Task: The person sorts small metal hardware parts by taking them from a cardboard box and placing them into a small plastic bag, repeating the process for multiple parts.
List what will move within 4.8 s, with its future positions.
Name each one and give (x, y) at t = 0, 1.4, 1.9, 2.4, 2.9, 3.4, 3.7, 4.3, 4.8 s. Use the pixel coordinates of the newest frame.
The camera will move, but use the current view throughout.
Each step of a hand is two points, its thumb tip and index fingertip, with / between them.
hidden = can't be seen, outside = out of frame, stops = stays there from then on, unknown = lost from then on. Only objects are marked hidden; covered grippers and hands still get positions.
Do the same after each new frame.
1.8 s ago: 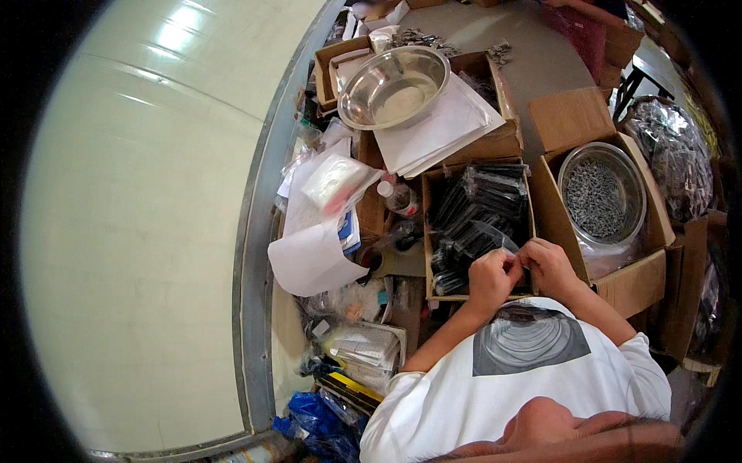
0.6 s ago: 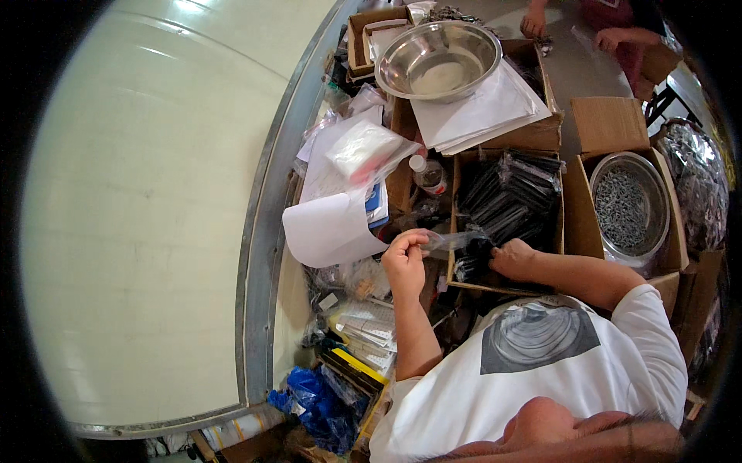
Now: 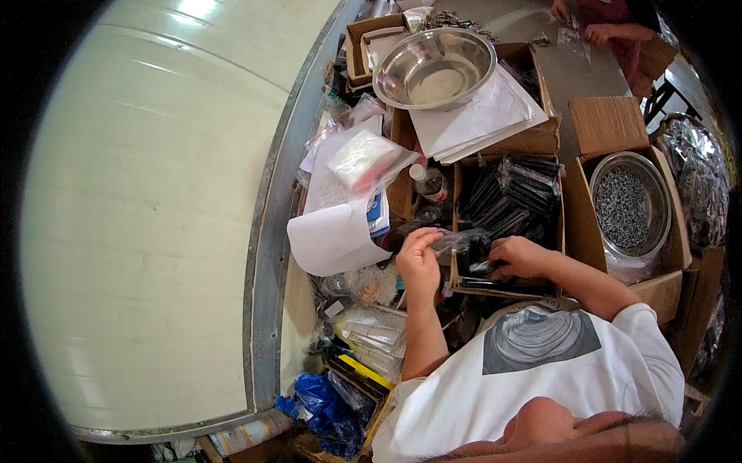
small clear plastic bag: (459, 241) (543, 266) (545, 263) (545, 263) (537, 264) (541, 266) (543, 262) (543, 258) (556, 266)
long black hardware part: (482, 267) (542, 272) (544, 264) (544, 265) (536, 266) (540, 268) (542, 263) (543, 259) (554, 268)
handful of small silver screws: hidden hidden hidden hidden (638, 207) (624, 215) (583, 233) hidden hidden
left hand: (427, 245)/(438, 236) (545, 264)/(549, 242) (545, 274)/(557, 245) (536, 272)/(547, 245) (530, 271)/(538, 248) (534, 271)/(542, 246) (536, 269)/(544, 241) (534, 261)/(538, 242) (539, 266)/(540, 249)
right hand: (497, 275)/(491, 262) (550, 263)/(549, 262) (560, 266)/(565, 255) (613, 220)/(615, 213) (652, 204)/(638, 187) (634, 215)/(623, 195) (599, 213)/(578, 220) (557, 271)/(556, 262) (570, 271)/(577, 259)

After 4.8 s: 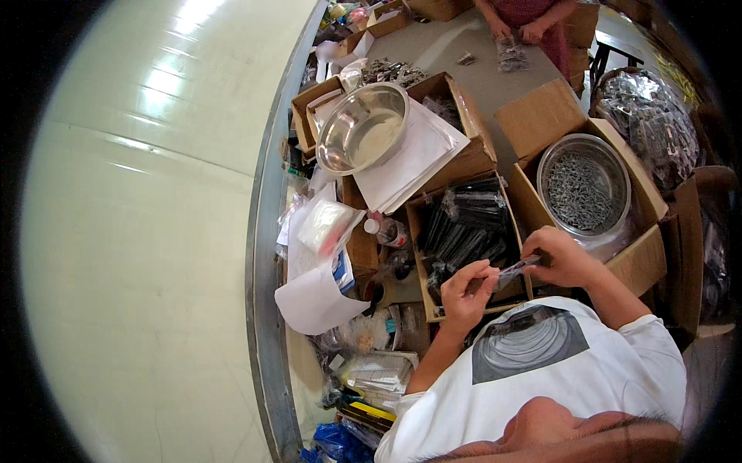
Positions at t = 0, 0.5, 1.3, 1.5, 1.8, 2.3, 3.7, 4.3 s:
small clear plastic bag: hidden hidden hidden hidden (636, 200) (559, 245) (447, 282) (409, 282)
left hand: (494, 278)/(489, 263) (494, 272)/(476, 267) (515, 263)/(507, 250) (507, 266)/(499, 255) (506, 267)/(500, 256) (545, 270)/(553, 264) (429, 275)/(421, 273) (386, 291)/(395, 283)
right hand: (528, 273)/(530, 260) (538, 268)/(542, 260) (635, 234)/(637, 225) (640, 206)/(638, 199) (647, 204)/(648, 201) (571, 230)/(569, 245) (472, 293)/(469, 286) (500, 292)/(497, 288)

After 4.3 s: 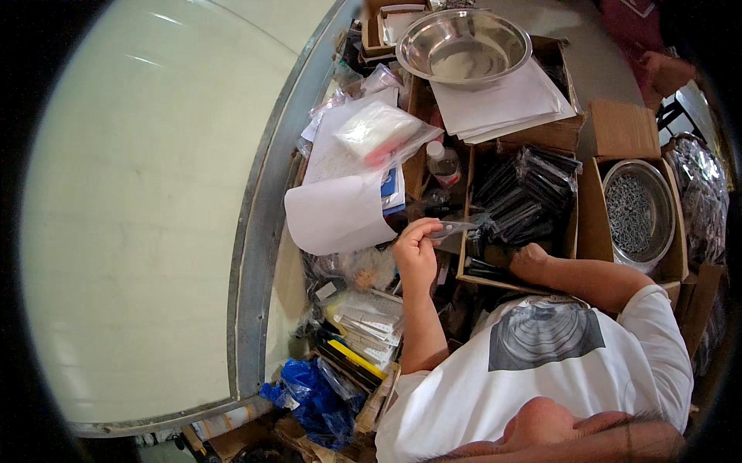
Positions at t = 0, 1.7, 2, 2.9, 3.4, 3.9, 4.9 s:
small clear plastic bag: (454, 228) (546, 253) (552, 252) (546, 247) (550, 250) (547, 252) (555, 257)
long black hardware part: hidden (556, 270) (551, 253) (544, 249) (549, 252) (546, 253) (554, 258)
left hand: (425, 230)/(438, 224) (558, 257)/(547, 231) (547, 258)/(549, 234) (542, 254)/(548, 228) (545, 255)/(553, 230) (542, 258)/(549, 232) (554, 259)/(557, 234)
right hand: (524, 271)/(520, 266) (555, 253)/(549, 265) (571, 255)/(559, 266) (651, 210)/(641, 198) (651, 230)/(647, 198) (652, 231)/(647, 199) (588, 236)/(570, 231)

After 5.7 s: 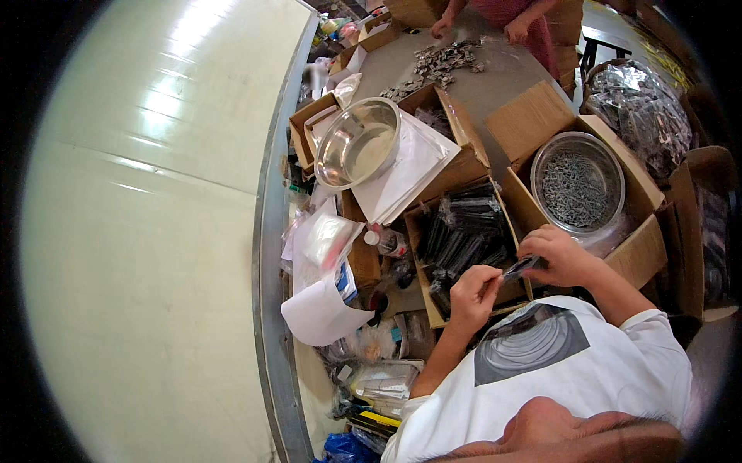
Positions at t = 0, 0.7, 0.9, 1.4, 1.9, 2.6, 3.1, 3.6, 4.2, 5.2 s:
small clear plastic bag: (518, 269) (568, 241) (695, 207) hidden hidden hidden hidden hidden hidden hidden
small clear plastic bag: hidden hidden hidden hidden hidden (516, 241) (488, 270) (491, 268) (510, 273) (525, 282)
long black hardware part: (518, 270) (570, 243) (697, 212) hidden hidden hidden hidden hidden hidden hidden
left hand: (499, 278)/(498, 272) (501, 261)/(484, 253) (510, 262)/(498, 249) (504, 270)/(492, 256) (508, 271)/(499, 255) (516, 264)/(526, 266) (511, 276)/(510, 279) (505, 275)/(505, 288) (497, 264)/(497, 267) (519, 276)/(516, 267)
right hand: (526, 274)/(524, 261) (606, 234)/(609, 228) (707, 222)/(709, 219) (619, 221)/(623, 222) (632, 218)/(632, 220) (545, 280)/(546, 274) (521, 282)/(519, 273) (519, 285)/(514, 277) (524, 283)/(525, 274) (533, 273)/(531, 269)

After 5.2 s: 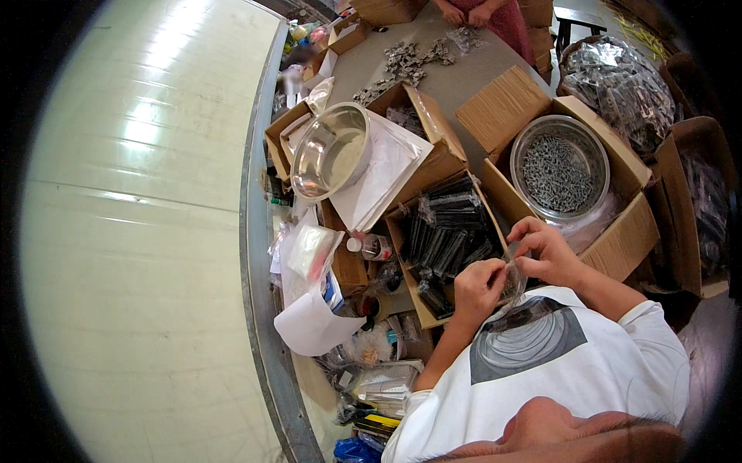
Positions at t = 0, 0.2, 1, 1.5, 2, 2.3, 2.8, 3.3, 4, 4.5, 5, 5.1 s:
small clear plastic bag: (511, 275) (507, 262) (521, 269) (522, 268) (499, 272) (500, 275) (498, 274) (439, 267) (395, 304) (411, 280) (420, 278) (421, 277)
left hand: (505, 270)/(501, 262) (504, 269)/(501, 265) (520, 273)/(519, 271) (521, 273)/(519, 270) (493, 256)/(489, 258) (492, 259)/(487, 260) (485, 262)/(481, 263) (413, 275)/(412, 274) (379, 322)/(377, 326) (389, 298)/(393, 294) (400, 297)/(400, 286) (402, 297)/(401, 286)
right hand: (519, 266)/(516, 262) (519, 261)/(520, 259) (534, 256)/(528, 250) (536, 257)/(536, 261) (563, 226)/(564, 228) (560, 234)/(561, 232) (561, 237)/(558, 234) (527, 229)/(519, 222) (480, 304)/(477, 294) (477, 282)/(467, 280) (472, 287)/(467, 285) (470, 288)/(464, 287)

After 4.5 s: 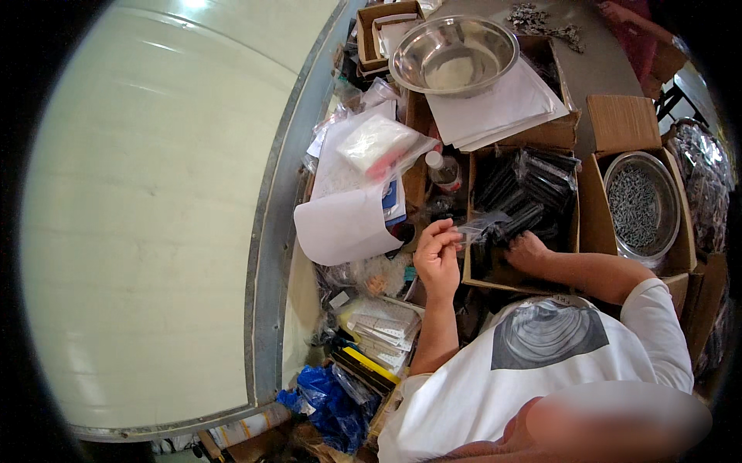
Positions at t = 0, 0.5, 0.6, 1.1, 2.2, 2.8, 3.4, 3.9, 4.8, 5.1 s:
small clear plastic bag: (481, 228) (488, 230) (489, 230) (505, 244) (545, 244) (554, 251) (549, 252) (549, 251) (556, 253) (561, 249)
long black hardware part: hidden hidden (493, 243) (530, 232) (545, 246) (550, 251) (545, 252) (545, 251) (556, 254) (561, 251)
left hand: (448, 236)/(455, 234) (458, 240)/(463, 229) (460, 241)/(464, 229) (504, 251)/(503, 229) (551, 255)/(557, 231) (546, 257)/(555, 233) (536, 256)/(545, 231) (538, 256)/(546, 231) (555, 258)/(563, 235) (558, 256)/(564, 239)
right hand: (517, 260)/(507, 252) (513, 262)/(509, 258) (511, 262)/(506, 258) (536, 235)/(535, 222) (554, 254)/(552, 241) (622, 230)/(627, 215) (656, 203)/(646, 187) (651, 215)/(646, 189) (579, 240)/(568, 241) (576, 266)/(578, 253)

